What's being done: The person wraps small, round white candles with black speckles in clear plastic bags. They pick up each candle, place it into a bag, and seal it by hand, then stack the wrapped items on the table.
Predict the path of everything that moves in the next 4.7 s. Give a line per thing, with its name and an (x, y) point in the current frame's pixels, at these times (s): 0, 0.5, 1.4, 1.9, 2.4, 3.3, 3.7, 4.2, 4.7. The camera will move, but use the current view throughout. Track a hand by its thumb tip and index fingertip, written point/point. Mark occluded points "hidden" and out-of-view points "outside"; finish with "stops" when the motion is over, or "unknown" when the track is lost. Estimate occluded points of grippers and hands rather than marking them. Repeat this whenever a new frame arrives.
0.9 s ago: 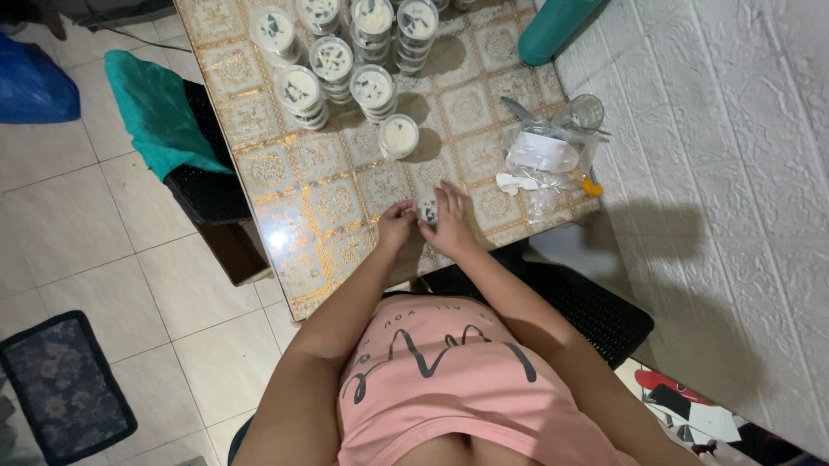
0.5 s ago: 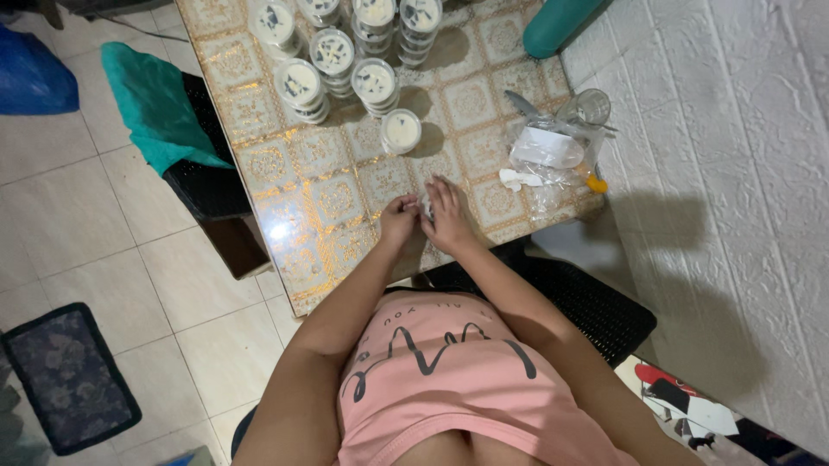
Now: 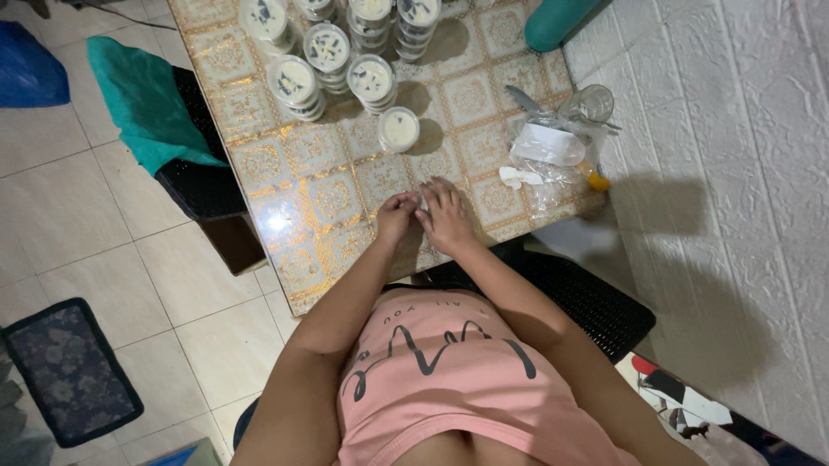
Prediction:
round white speckled candle in clear plastic: (425, 203) (425, 202) (438, 200) (440, 203) (426, 197) (413, 147) (398, 122) (401, 137) (401, 137)
left hand: (415, 198)/(415, 194) (417, 199)/(417, 195) (434, 220)/(432, 189) (437, 218)/(432, 184) (418, 202)/(415, 178) (362, 179)/(362, 171) (356, 176)/(359, 168) (363, 181)/(366, 174) (380, 186)/(383, 178)
right hand: (419, 214)/(424, 185) (421, 213)/(425, 184) (444, 211)/(441, 200) (440, 186)/(442, 194) (419, 209)/(427, 179) (403, 164)/(418, 112) (396, 140)/(404, 88) (436, 79)/(453, 3) (552, 104)/(604, 49)

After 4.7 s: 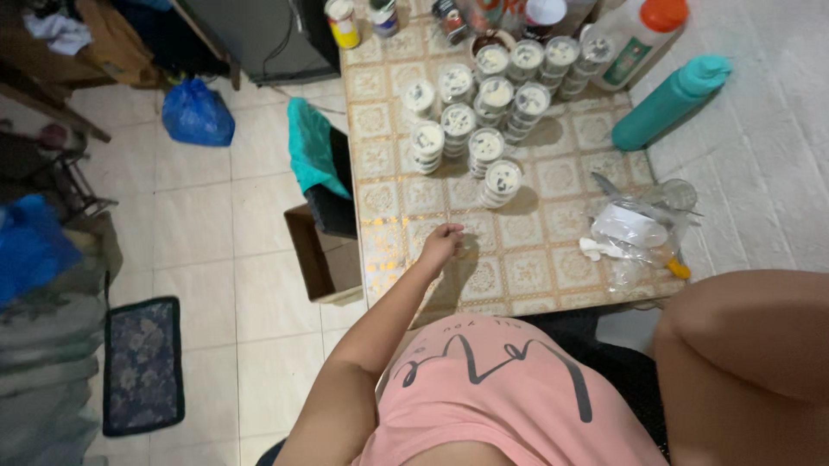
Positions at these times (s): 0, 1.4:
right hand: (641, 122)/(679, 85) (511, 224)/(512, 214)

